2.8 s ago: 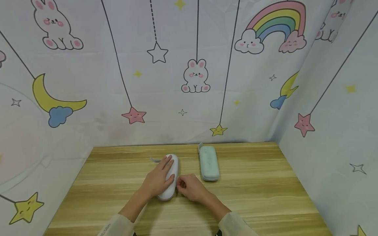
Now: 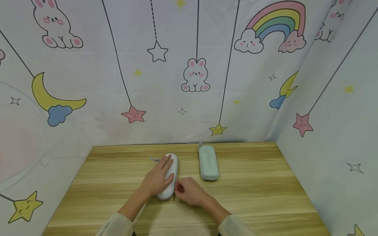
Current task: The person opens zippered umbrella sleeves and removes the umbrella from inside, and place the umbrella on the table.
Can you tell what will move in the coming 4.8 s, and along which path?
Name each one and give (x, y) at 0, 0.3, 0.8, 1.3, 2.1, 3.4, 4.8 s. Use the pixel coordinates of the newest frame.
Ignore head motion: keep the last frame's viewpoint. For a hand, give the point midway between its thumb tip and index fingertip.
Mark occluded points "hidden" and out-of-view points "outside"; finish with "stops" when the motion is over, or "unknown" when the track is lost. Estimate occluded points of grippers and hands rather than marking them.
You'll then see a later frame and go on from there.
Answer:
left hand: (170, 165) (170, 165) (170, 165) (170, 165) (170, 165) (170, 165) (160, 174)
right hand: (174, 190) (173, 191) (173, 193) (172, 194) (169, 198) (171, 198) (187, 180)

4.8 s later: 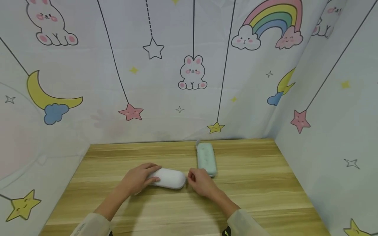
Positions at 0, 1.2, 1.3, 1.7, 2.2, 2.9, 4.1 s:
right hand: (185, 178) (185, 182) (185, 182) (184, 183) (182, 184) (180, 186) (175, 187)

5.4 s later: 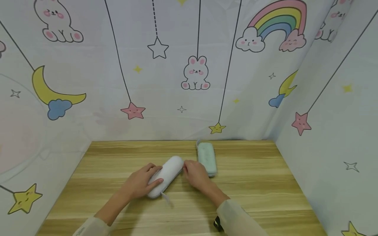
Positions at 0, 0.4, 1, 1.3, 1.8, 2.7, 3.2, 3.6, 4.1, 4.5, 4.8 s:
left hand: (160, 172) (167, 170) stops
right hand: (182, 168) (181, 166) (181, 169) (180, 170) (179, 172) (178, 174) (177, 176) (176, 177) (174, 179) (173, 181) (172, 182)

